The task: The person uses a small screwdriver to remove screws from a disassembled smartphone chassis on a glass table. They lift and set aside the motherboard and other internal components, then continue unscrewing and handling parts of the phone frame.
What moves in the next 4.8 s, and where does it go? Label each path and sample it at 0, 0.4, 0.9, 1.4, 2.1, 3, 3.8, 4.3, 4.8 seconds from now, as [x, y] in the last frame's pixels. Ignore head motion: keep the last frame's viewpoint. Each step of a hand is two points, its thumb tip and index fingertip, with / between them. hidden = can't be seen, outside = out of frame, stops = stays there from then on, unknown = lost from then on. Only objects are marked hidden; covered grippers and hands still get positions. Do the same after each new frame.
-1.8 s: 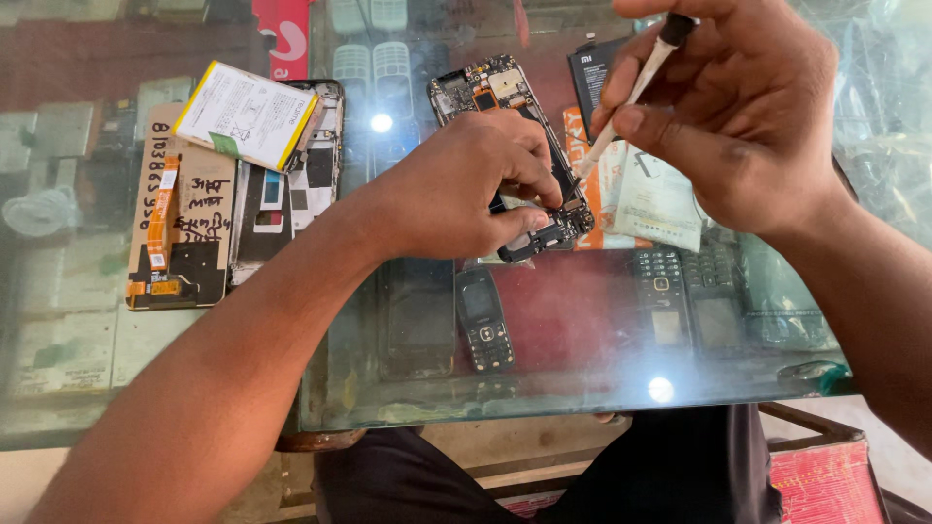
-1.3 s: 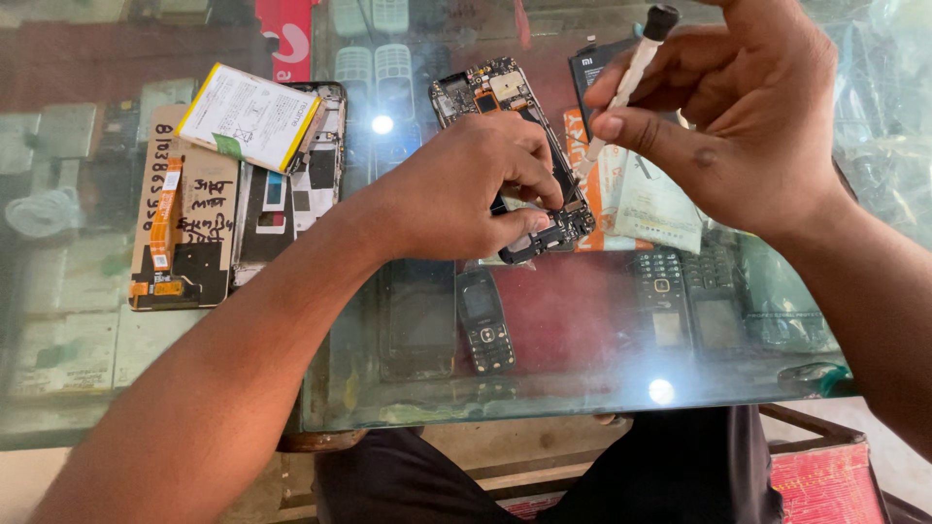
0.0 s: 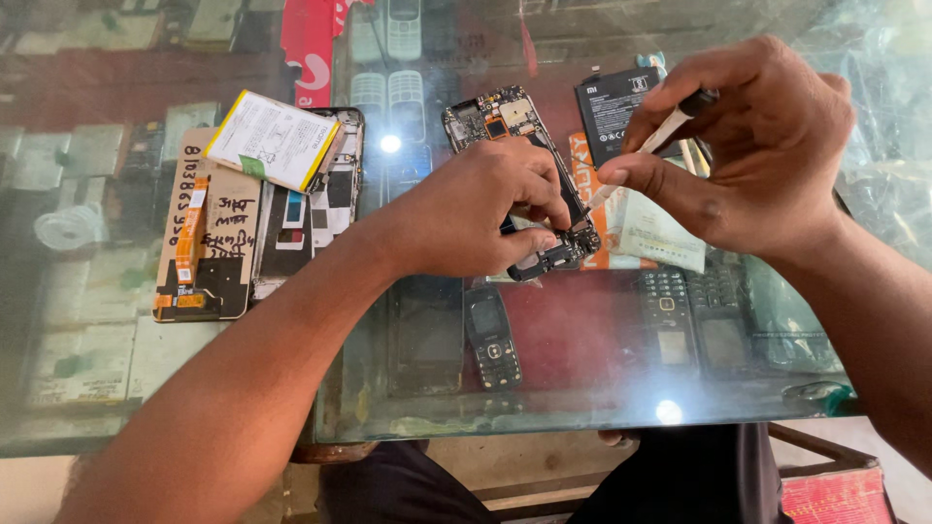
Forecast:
right hand: [608, 159]/[667, 88] [615, 158]/[669, 96] [616, 160]/[672, 100] [614, 150]/[677, 89] [605, 163]/[665, 86] [606, 166]/[671, 85] [608, 177]/[690, 75] [609, 177]/[690, 73] [610, 178]/[697, 70]

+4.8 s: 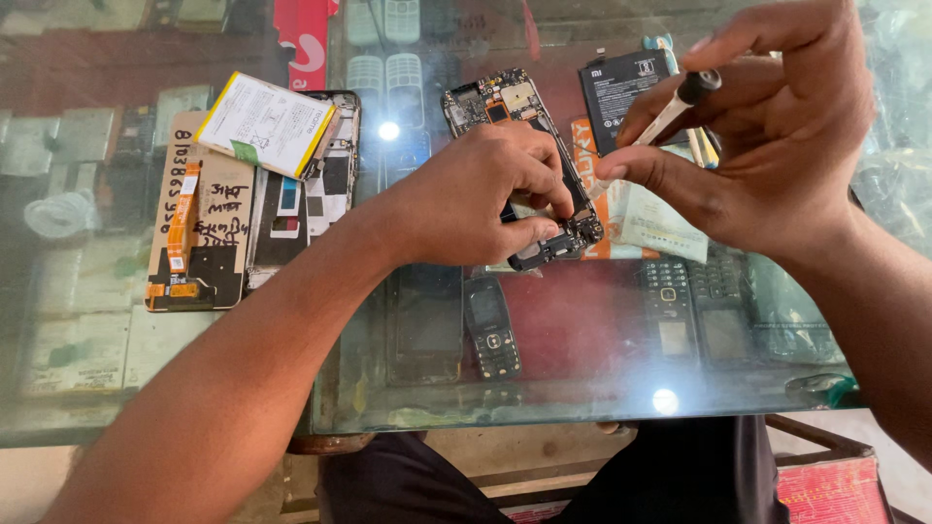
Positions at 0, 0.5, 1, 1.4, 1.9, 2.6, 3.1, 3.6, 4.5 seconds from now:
small white screwdriver with black cap: [648, 135] [655, 125] [641, 110] [640, 110] [644, 113] [637, 152] [614, 150] [621, 141] [654, 133]
right hand: [617, 163]/[713, 47] [634, 139]/[724, 26] [632, 109]/outside [634, 115]/outside [634, 124]/outside [607, 174]/[692, 77] [598, 163]/[644, 77] [597, 166]/[620, 52] [633, 145]/outside

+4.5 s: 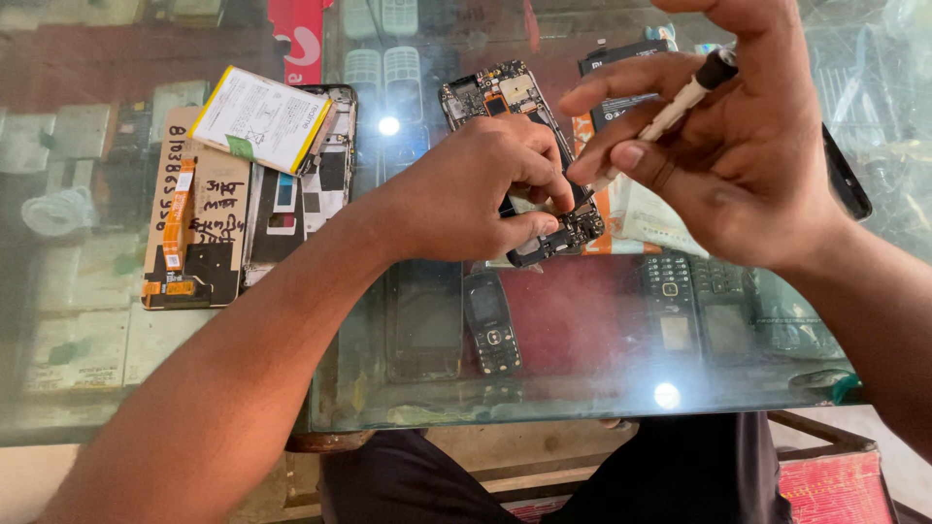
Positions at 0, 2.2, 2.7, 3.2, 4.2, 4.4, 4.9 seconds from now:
small white screwdriver with black cap: [655, 128] hidden hidden [696, 32] [587, 134] stops
open smartphone chassis with circuit boards: [521, 162] [530, 160] [530, 160] [525, 165] [548, 152] stops
left hand: [553, 230]/[564, 212] [617, 217]/[608, 193] [735, 155]/[731, 158] [465, 208]/[517, 65] [501, 220]/[519, 62] [502, 221]/[519, 61] [502, 220]/[519, 54]

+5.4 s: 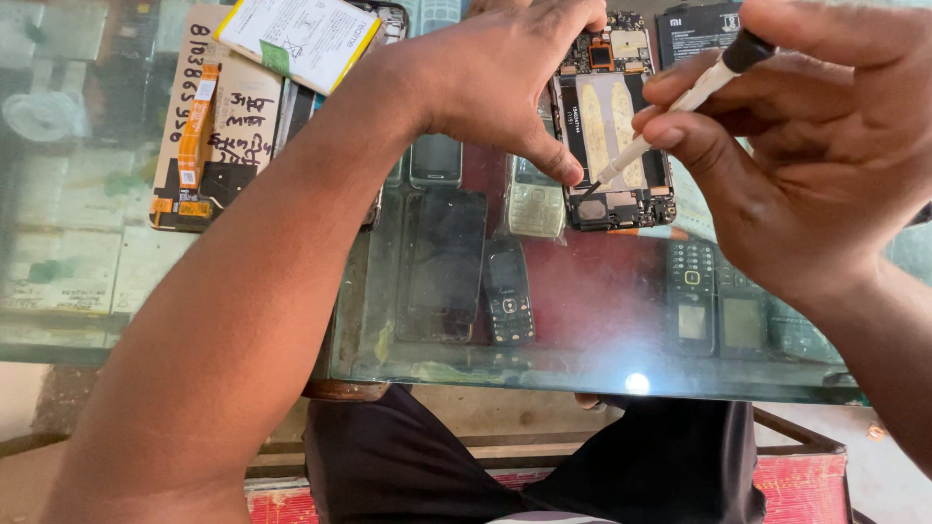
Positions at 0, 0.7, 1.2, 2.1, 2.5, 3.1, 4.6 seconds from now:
small white screwdriver with black cap: [674, 114] [646, 121] [658, 130] [654, 131] [663, 121] [654, 128] [650, 126]
right hand: [687, 133]/[773, 44] [644, 137]/[730, 29] [644, 142]/[737, 28] [659, 140]/[739, 34] [629, 151]/[731, 32] [611, 176]/[715, 32] [610, 180]/[703, 21]

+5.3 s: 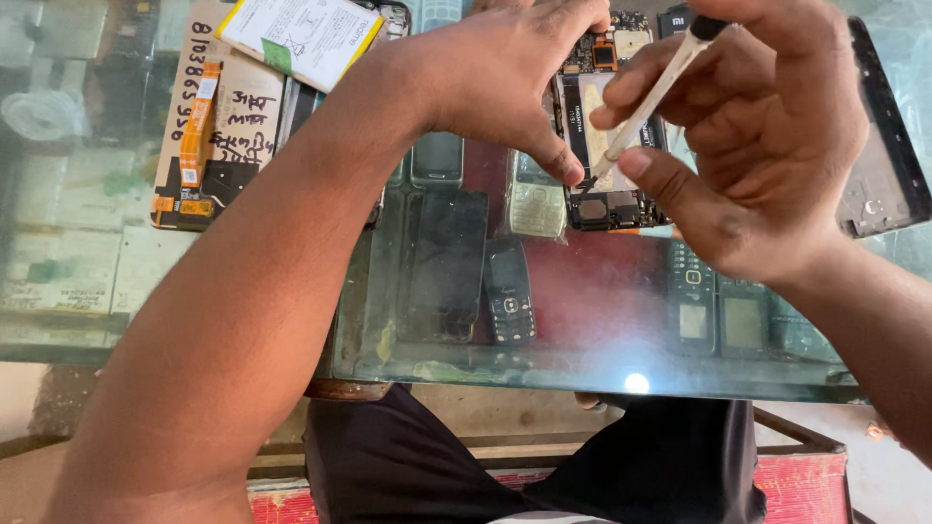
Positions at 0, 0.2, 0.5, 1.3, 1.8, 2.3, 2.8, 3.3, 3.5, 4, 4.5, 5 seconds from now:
small white screwdriver with black cap: [650, 105] [645, 112] [646, 117] [488, 194] [496, 344] [686, 73] [683, 86] [676, 99] [679, 99] [675, 103] [679, 106] [665, 99]
left hand: [563, 184]/[602, 18] [564, 185]/[606, 18] [560, 186]/[601, 20] [562, 186]/[602, 11] [559, 182]/[598, 12] [546, 198]/[598, 8] [546, 211]/[597, 13] [535, 210]/[598, 16] stops
right hand: [620, 166]/[702, 9] [617, 153]/outside [618, 177]/[705, 14] [670, 171]/[671, 58] [539, 357]/[483, 324] [713, 72]/[755, 9] [686, 100]/outside [668, 118]/outside [667, 116]/[747, 10] [674, 118]/[747, 20] [676, 111]/[751, 42] [656, 102]/[712, 17]

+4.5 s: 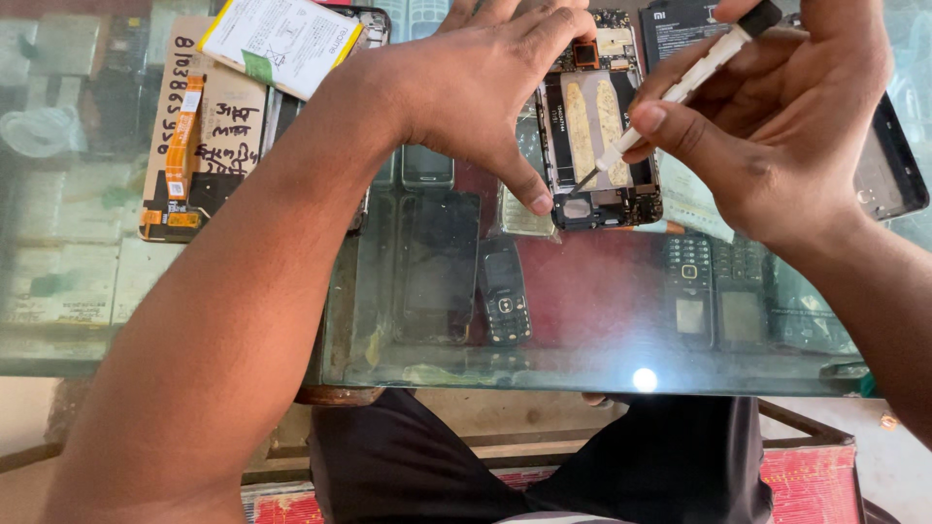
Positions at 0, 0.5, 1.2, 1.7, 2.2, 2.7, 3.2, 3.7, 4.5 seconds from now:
small white screwdriver with black cap: [668, 100] [654, 93] [730, 64] [719, 72] [721, 74] [675, 105] [655, 118] [649, 121] [648, 124]
left hand: [526, 216]/[582, 26] [525, 213]/[580, 22] [522, 184]/[564, 160] [553, 208]/[538, 215] [563, 203]/[548, 207] [568, 209]/[577, 205] [573, 209]/[561, 211] [582, 201]/[569, 204] [569, 220]/[560, 214]
right hand: [658, 107]/[729, 34] [638, 98]/[690, 10] outside/[734, 46] [771, 9]/[743, 53] [756, 14]/[727, 65] [673, 58]/[666, 60] [649, 78]/[638, 84] stops

